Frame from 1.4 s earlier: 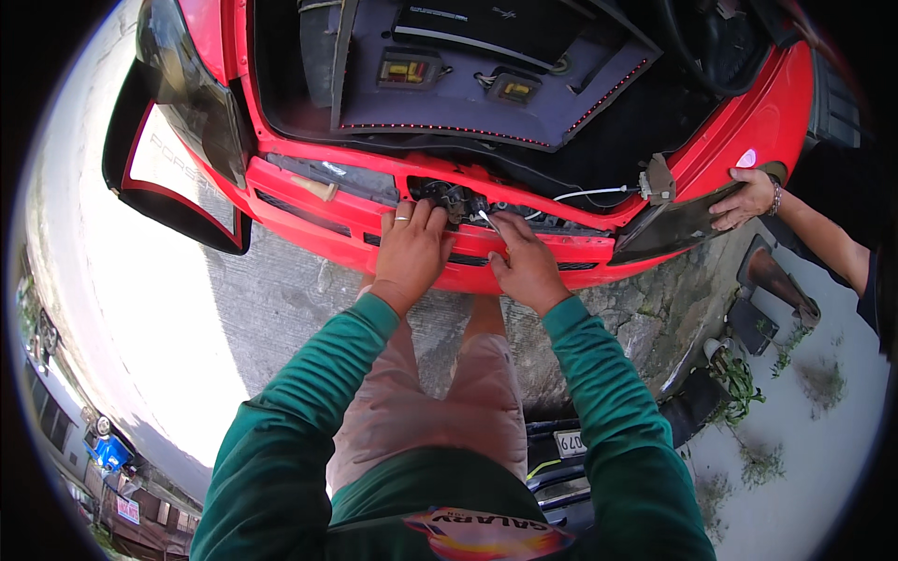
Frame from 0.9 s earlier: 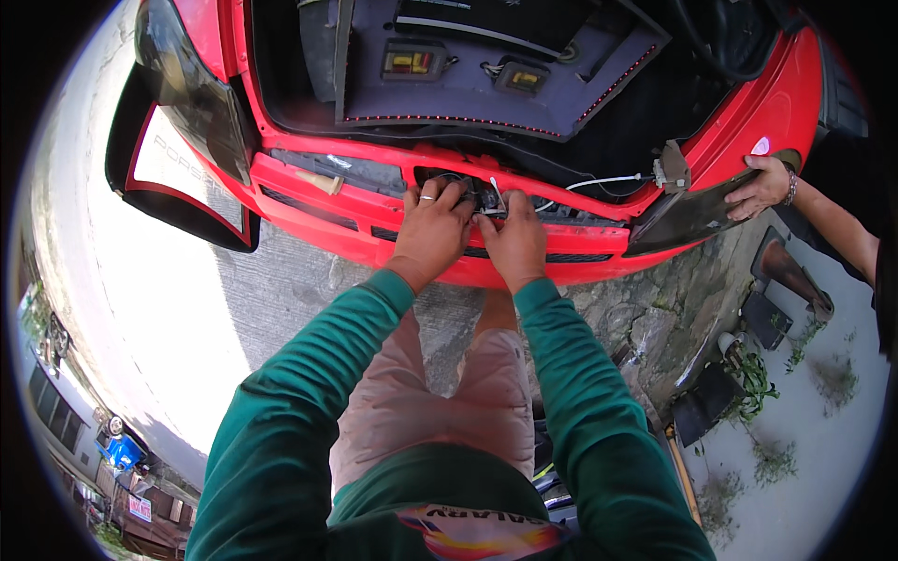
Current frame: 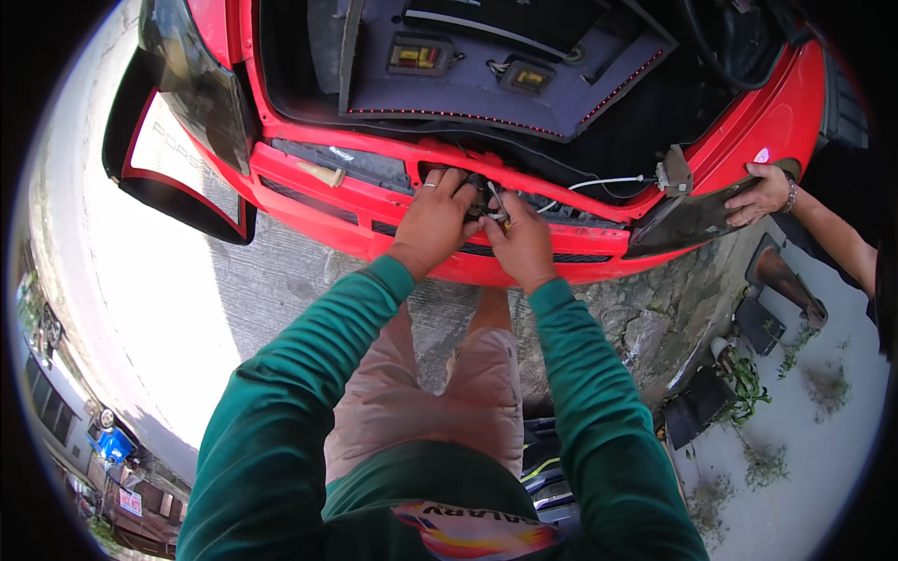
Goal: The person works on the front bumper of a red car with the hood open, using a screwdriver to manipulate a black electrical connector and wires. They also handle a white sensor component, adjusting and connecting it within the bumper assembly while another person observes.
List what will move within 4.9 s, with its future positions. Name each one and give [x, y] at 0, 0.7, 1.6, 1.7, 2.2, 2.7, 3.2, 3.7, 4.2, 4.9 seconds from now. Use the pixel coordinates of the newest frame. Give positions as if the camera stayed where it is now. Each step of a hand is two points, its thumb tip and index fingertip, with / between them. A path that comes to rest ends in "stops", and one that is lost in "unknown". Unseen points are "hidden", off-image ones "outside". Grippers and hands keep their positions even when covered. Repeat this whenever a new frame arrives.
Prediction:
yellow-handled screwdriver: [497, 199] [520, 222] [521, 239] [527, 242] [499, 250] [617, 205] [614, 187] [618, 184] stops
thin white cable: [582, 184] [574, 185] [578, 187] [578, 186] [558, 201] [534, 220] [526, 221] [532, 217] [597, 163] [601, 172]
gray actuator with white fitting: [675, 171] [675, 171] [675, 171] [675, 171] [643, 147] [617, 154] [611, 146] [617, 138] stops
left hand: [474, 222]/[473, 198] [474, 226]/[475, 207] [496, 242]/[490, 243] [497, 248]/[491, 252] [471, 260]/[461, 268] [459, 287]/[459, 297] [444, 265]/[432, 271] [553, 188]/[547, 161] [598, 171]/[587, 161] [597, 178]/[590, 168]
right hand: [486, 217]/[498, 203] [494, 228]/[505, 219] [507, 241]/[507, 225] [508, 246]/[508, 229] [495, 256]/[495, 240] [618, 171]/[616, 171] [606, 152]/[604, 156] [612, 145]/[611, 149] [617, 145]/[618, 150] [618, 151]/[617, 152]

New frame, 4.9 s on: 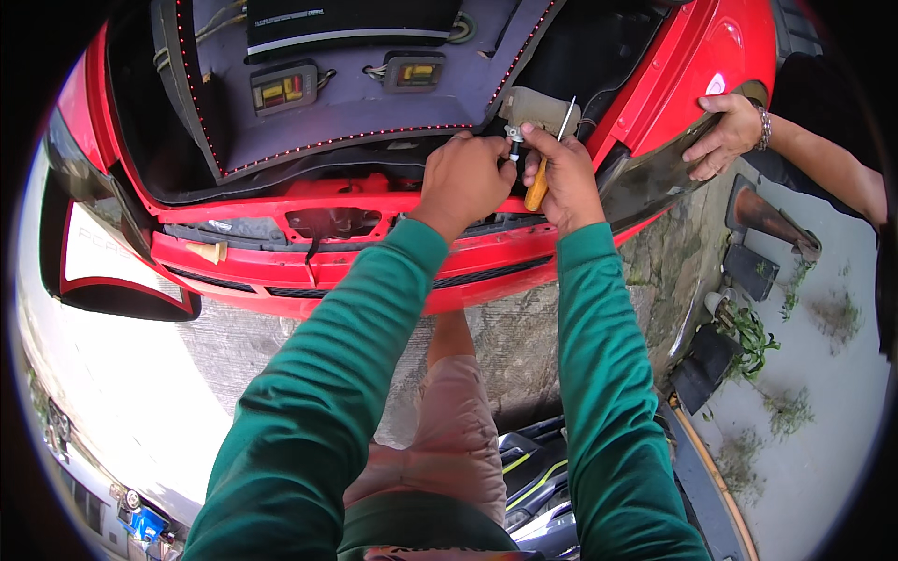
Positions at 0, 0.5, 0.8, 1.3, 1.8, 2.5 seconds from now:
yellow-handled screwdriver: [546, 168] [552, 169] [553, 173] [551, 173] [551, 173] [569, 179]
thin white cable: [512, 158] [517, 144] [517, 146] [516, 151] [516, 155] [435, 231]
gray actuator with white fitting: [537, 115] [550, 122] [559, 124] [566, 127] [565, 128] [586, 128]
right hand: [526, 127]/[528, 128] [544, 142]/[538, 132] [552, 141]/[546, 128] [554, 117]/[543, 127] [556, 118]/[544, 128] [605, 111]/[572, 112]

